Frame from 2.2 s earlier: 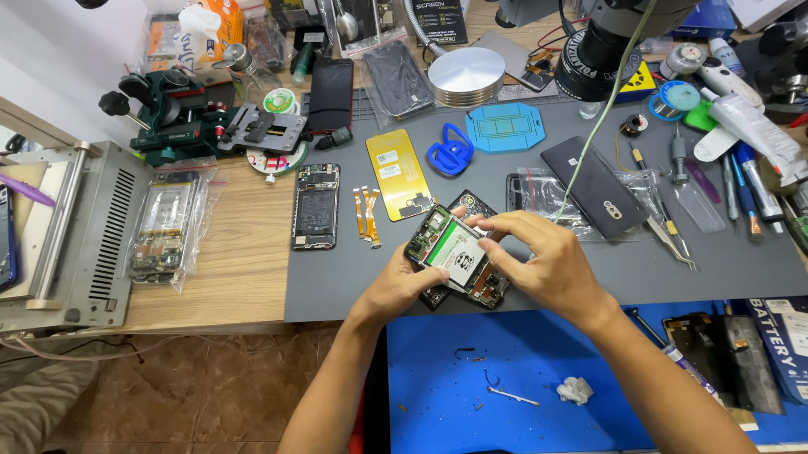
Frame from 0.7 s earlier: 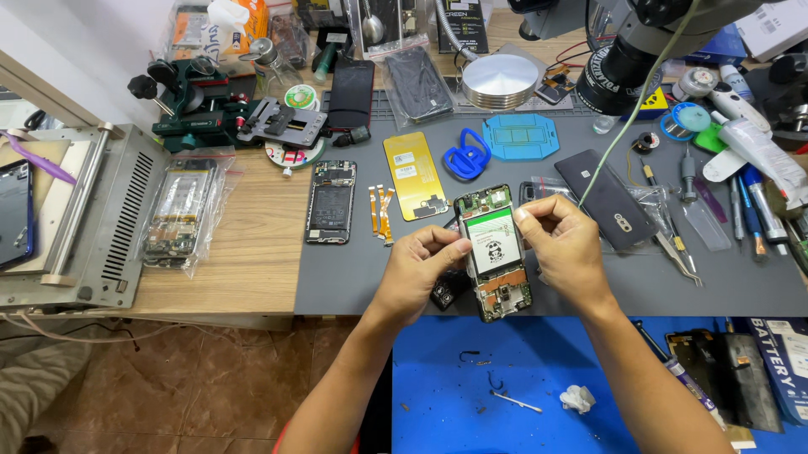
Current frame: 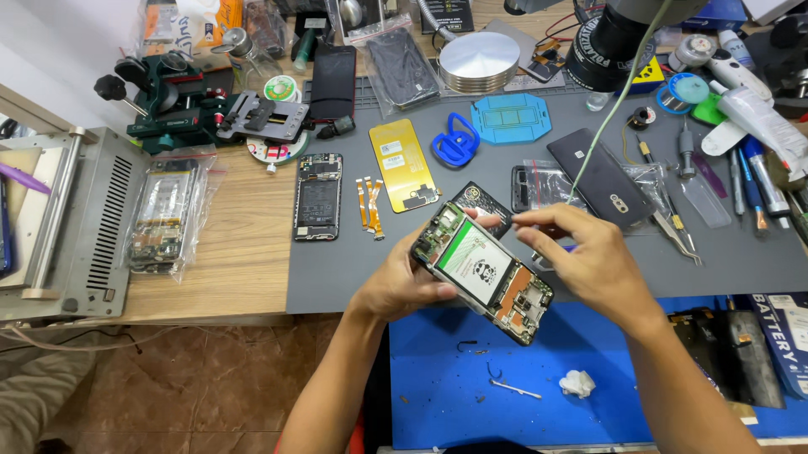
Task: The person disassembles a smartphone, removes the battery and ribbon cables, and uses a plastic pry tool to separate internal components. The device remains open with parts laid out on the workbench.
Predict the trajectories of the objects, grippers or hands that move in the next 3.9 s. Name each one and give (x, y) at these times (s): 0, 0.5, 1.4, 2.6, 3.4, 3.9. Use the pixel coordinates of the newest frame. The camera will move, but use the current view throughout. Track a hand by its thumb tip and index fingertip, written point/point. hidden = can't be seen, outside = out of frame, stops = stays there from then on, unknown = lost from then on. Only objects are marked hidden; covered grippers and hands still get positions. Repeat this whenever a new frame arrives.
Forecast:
opened smartphone chassis: (482, 272) (466, 257) (477, 258) (477, 243) (486, 236) (491, 237)
white and green phone battery: (475, 262) (459, 250) (472, 254) (476, 241) (480, 233) (483, 233)
blue-handled pry tool: (543, 261) (563, 259) (505, 293) (489, 278) (503, 276) (507, 274)
left hand: (464, 304)/(480, 214) (445, 292)/(456, 206) (464, 305)/(470, 215) (473, 290)/(462, 210) (491, 277)/(453, 209) (502, 275)/(458, 216)
right hand: (522, 235)/(516, 227) (555, 280)/(559, 249) (493, 305)/(490, 290) (498, 288)/(499, 276) (503, 275)/(502, 270) (514, 274)/(506, 267)

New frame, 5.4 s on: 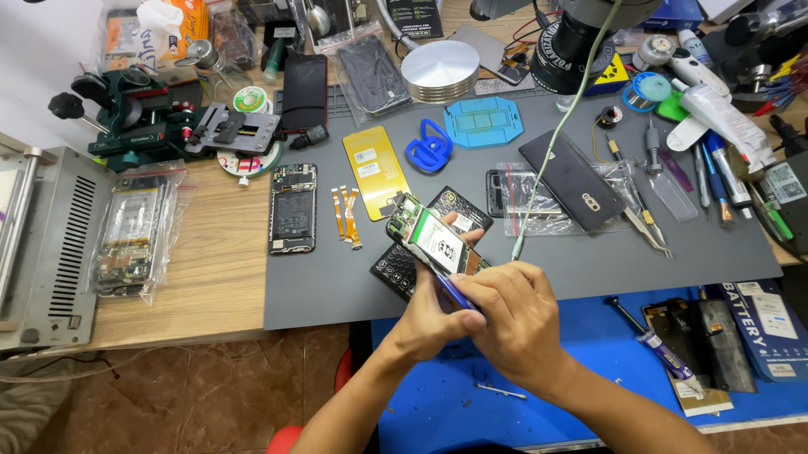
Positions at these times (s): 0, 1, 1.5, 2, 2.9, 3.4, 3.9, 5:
opened smartphone chassis: (441, 246) (440, 255) (452, 279) (467, 302) (466, 306) (466, 306) (463, 302) (435, 276)
white and green phone battery: (438, 242) (441, 242) (460, 265) (478, 288) (477, 292) (478, 292) (474, 288) (444, 264)
blue-handled pry tool: (454, 291) (395, 248) (431, 255) (440, 263) (439, 263) (439, 264) (438, 263) (428, 244)
small clear dropper bottle: (564, 102) (567, 105) (651, 154) (489, 252) (493, 258) (493, 258) (526, 225) (575, 115)
left hand: (478, 325)/(452, 224) (400, 261)/(462, 217) (416, 249)/(494, 262) (425, 242)/(513, 291) (423, 240)/(513, 274) (424, 241)/(515, 288) (426, 243)/(512, 293) (421, 254)/(458, 235)
right hand: (470, 318)/(462, 289) (569, 106)/(591, 103) (646, 167)/(665, 139) (511, 264)/(489, 247) (515, 257)/(487, 245) (517, 259)/(487, 249) (533, 249)/(530, 206) (572, 126)/(589, 116)

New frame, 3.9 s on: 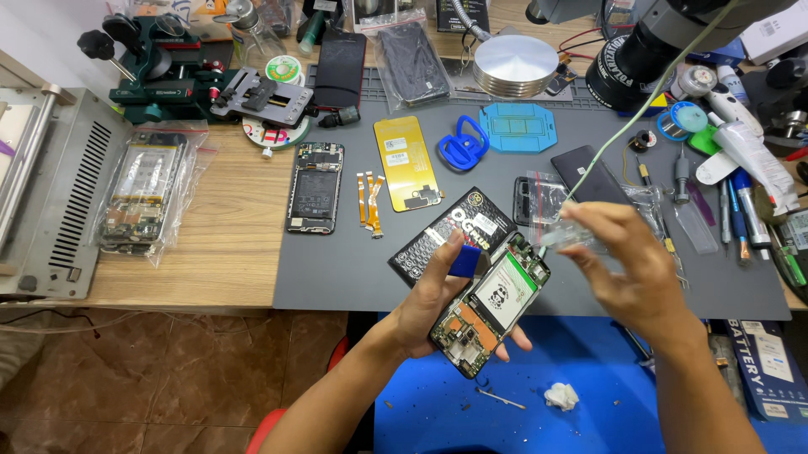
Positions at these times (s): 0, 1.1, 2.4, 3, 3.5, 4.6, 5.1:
opened smartphone chassis: (490, 305) (466, 275) (474, 256) (488, 256) (501, 265) (475, 253) (467, 249)
white and green phone battery: (502, 293) (477, 264) (475, 246) (481, 252) (494, 263) (464, 248) (458, 244)
blue-handled pry tool: (468, 262) (463, 242) (472, 279) (496, 305) (532, 309) (480, 300) (480, 297)
small clear dropper bottle: (567, 236) (613, 133) stops
left hand: (461, 241)/(540, 303) (464, 251)/(488, 237) (425, 263)/(467, 225) (474, 269)/(480, 223) (488, 306)/(456, 215) (465, 295)/(424, 222) (458, 283)/(414, 219)
right hand: (564, 261)/(573, 217) (608, 143)/(625, 136) (475, 322)/(485, 286) (514, 324)/(510, 312) (528, 318)/(527, 307) (496, 306)/(490, 299) (505, 308)/(489, 293)

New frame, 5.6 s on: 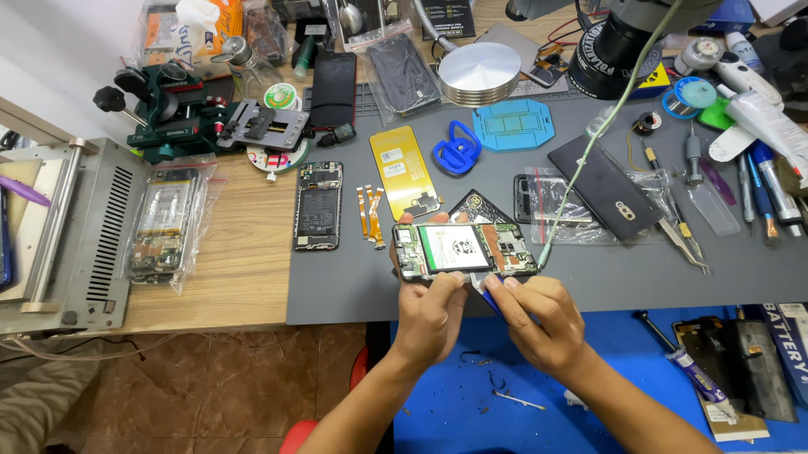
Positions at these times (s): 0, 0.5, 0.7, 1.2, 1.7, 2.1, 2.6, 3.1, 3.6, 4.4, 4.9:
opened smartphone chassis: (465, 251) (458, 245) (458, 245) (458, 243) (464, 246) (460, 246) (464, 243) (466, 245) (496, 272) (501, 270) (506, 278)
white and green phone battery: (454, 247) (446, 242) (445, 239) (445, 236) (455, 241) (451, 239) (456, 240) (450, 241) (488, 270) (498, 266) (500, 272)
blue-handled pry tool: (487, 294) (474, 283) (473, 281) (475, 270) (486, 279) (481, 276) (492, 284) (538, 299) (548, 246) (537, 253) (562, 242)
left hand: (462, 283)/(412, 225) (459, 269)/(408, 226) (458, 270)/(403, 220) (453, 261)/(403, 222) (475, 269)/(429, 227) (476, 262)/(425, 229) (473, 269)/(426, 227) (462, 269)/(440, 222) (494, 298)/(512, 232) (503, 290)/(516, 261) (506, 298)/(511, 242)
right hand: (513, 300)/(496, 290) (499, 293)/(475, 281) (499, 292)/(473, 280) (497, 290)/(472, 274) (503, 281)/(487, 270) (496, 281)/(477, 272) (504, 280)/(492, 279) (534, 309)/(541, 299) (538, 260)/(537, 247) (529, 263)/(529, 246) (538, 248)/(534, 249)

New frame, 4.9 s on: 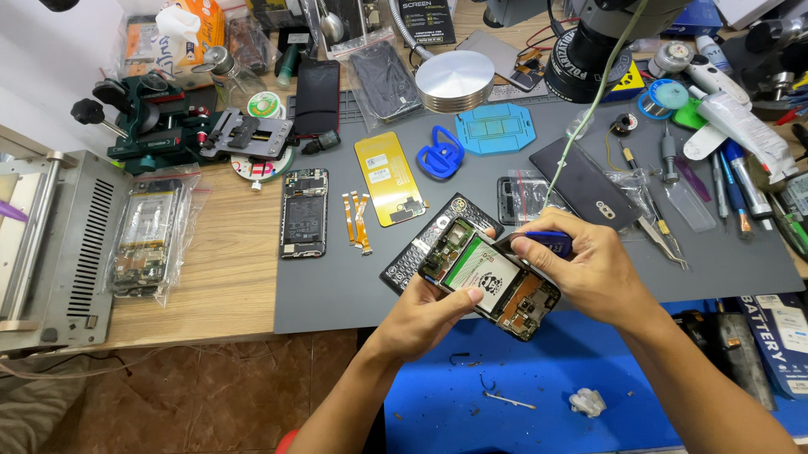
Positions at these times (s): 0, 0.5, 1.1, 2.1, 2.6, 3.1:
opened smartphone chassis: (489, 279) (484, 283) (483, 287) (460, 261) (456, 262) (474, 281)
white and green phone battery: (484, 274) (477, 278) (476, 281) (456, 257) (461, 254) (502, 236)
blue-handled pry tool: (542, 242) (535, 246) (530, 241) hidden hidden (533, 274)
left hand: (489, 299)/(493, 243) (486, 300)/(494, 247) (488, 297)/(493, 249) (468, 297)/(447, 223) (475, 298)/(463, 241) (481, 295)/(481, 249)
right hand: (519, 248)/(516, 249) (514, 254)/(509, 253) (513, 255)/(511, 243) (485, 306)/(481, 287) (490, 298)/(477, 275) (529, 233)/(518, 224)

